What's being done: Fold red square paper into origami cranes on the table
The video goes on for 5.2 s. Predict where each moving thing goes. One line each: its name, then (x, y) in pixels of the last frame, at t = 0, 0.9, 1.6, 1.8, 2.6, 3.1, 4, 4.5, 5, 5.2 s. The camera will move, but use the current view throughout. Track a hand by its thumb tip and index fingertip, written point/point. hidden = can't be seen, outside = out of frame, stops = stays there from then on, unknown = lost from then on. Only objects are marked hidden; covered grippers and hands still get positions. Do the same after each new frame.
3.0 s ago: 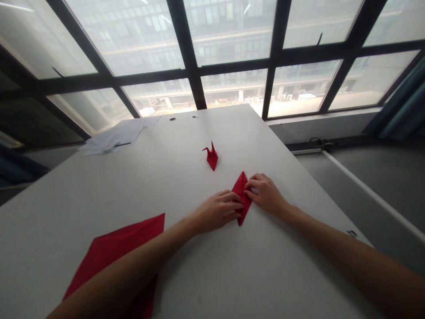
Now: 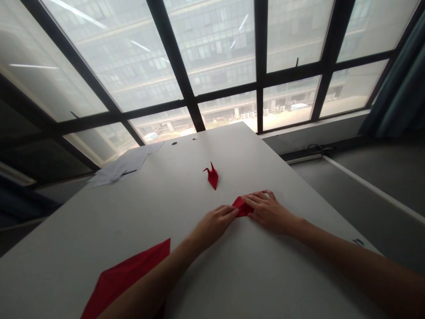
red origami paper: (244, 206) (241, 211) (252, 212) (250, 211) (242, 208) (242, 209) (242, 207) (250, 205) (247, 206) (251, 205)
left hand: (233, 219)/(243, 213) (234, 211)/(237, 210) (244, 229)/(251, 212) (242, 227)/(249, 210) (233, 211)/(241, 204) (232, 218)/(244, 214) (233, 219)/(233, 200) (243, 233)/(240, 206) stops
right hand: (249, 214)/(240, 199) (248, 208)/(247, 211) (255, 201)/(254, 203) (253, 204)/(248, 206) (250, 206)/(246, 208) (245, 215)/(238, 199) (241, 233)/(238, 203) (256, 200)/(256, 186) (247, 222)/(247, 199) (255, 204)/(256, 190)

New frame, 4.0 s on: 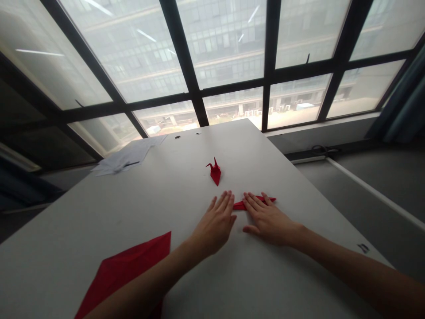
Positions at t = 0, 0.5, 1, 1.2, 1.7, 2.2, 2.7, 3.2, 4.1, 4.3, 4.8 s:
red origami paper: (244, 205) (252, 203) (250, 204) (253, 203) (246, 207) (247, 208) (245, 207) (236, 195) (227, 187) (230, 183) (230, 185)
left hand: (235, 216)/(236, 197) (245, 230)/(242, 203) (244, 230)/(242, 203) (244, 231)/(242, 203) (241, 210)/(244, 206) (242, 214)/(244, 206) (243, 216)/(245, 208) (232, 195)/(229, 187) (227, 191)/(226, 191) (227, 192)/(221, 187) (229, 193)/(226, 192)
right hand: (243, 230)/(240, 200) (259, 199)/(259, 184) (249, 219)/(249, 197) (258, 202)/(259, 188) (251, 206)/(244, 197) (255, 196)/(258, 191) (248, 196)/(253, 185) (237, 193)/(238, 177) (226, 189)/(228, 191) (230, 185)/(230, 188) (228, 188)/(229, 186)

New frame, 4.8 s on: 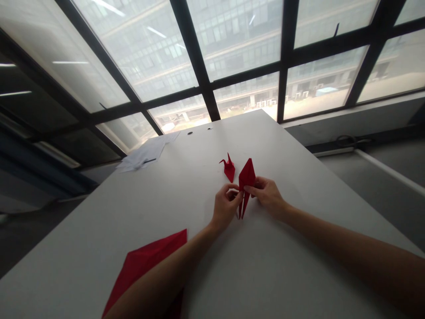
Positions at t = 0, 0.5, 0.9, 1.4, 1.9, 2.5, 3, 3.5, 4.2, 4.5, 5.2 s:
red origami paper: (246, 183) (249, 182) (250, 181) (250, 181) (249, 185) (246, 192) (246, 189) (248, 191) (250, 201) (242, 187) (232, 182)
left hand: (245, 192)/(241, 190) (242, 193)/(243, 193) (244, 196)/(246, 190) (236, 190)/(235, 188) (242, 196)/(242, 192) (242, 193)/(241, 192) (241, 190)/(237, 181) (243, 191)/(243, 195) (250, 197)/(248, 201) (240, 189)/(242, 192) (235, 186)/(233, 185)
right hand: (244, 187)/(245, 184) (247, 186)/(245, 182) (249, 182)/(246, 181) (248, 183)/(247, 183) (248, 189)/(246, 188) (244, 202)/(241, 199) (242, 195)/(240, 193) (243, 189)/(243, 191) (246, 183)/(252, 189) (246, 183)/(243, 179) (246, 188)/(245, 191)

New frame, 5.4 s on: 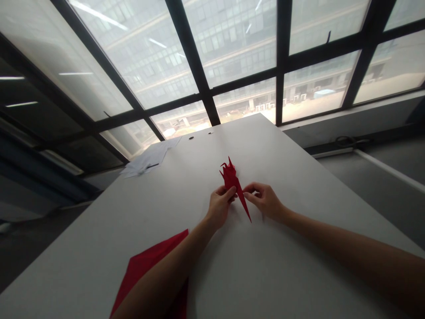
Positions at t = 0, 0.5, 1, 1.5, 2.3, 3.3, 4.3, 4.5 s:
red origami paper: (233, 183) (234, 184) (235, 184) (235, 183) (241, 189) (245, 192) (246, 196) (245, 195)
left hand: (236, 187)/(235, 187) (237, 189)/(236, 188) (237, 188)/(236, 187) (241, 189)/(239, 189) (245, 197)/(246, 194) (246, 194)/(247, 197) (248, 199)/(249, 200) (250, 202)/(249, 202)
right hand: (244, 193)/(243, 193) (244, 193)/(245, 194) (242, 200)/(242, 196) (249, 193)/(248, 195) (247, 187)/(248, 186) (246, 186)/(249, 193) (249, 183)/(254, 190) (248, 183)/(252, 189)

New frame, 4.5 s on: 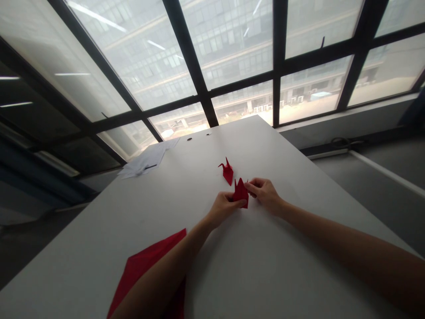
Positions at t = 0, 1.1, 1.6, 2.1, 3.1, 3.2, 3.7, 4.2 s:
left hand: (247, 201)/(246, 202) (231, 184)/(240, 191) (232, 189)/(232, 185) (235, 192)/(231, 191) (227, 183)/(233, 183) (234, 188)/(236, 187) (237, 190)/(237, 191) (226, 183)/(235, 188)
right hand: (245, 182)/(248, 189) (241, 191)/(242, 194) (241, 196)/(242, 198) (241, 195)/(243, 196) (241, 192)/(242, 195) (241, 192)/(242, 195) (241, 193)/(246, 196) (241, 192)/(246, 195)

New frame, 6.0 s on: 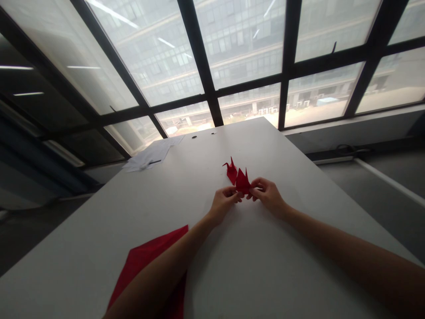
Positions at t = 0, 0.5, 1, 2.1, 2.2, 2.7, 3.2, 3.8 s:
left hand: (244, 193)/(243, 191) (242, 192)/(244, 191) (243, 193)/(243, 192) (243, 192)/(240, 195) (243, 191)/(240, 195) (241, 190)/(241, 193) (243, 193)/(238, 181) (243, 192)/(242, 190)

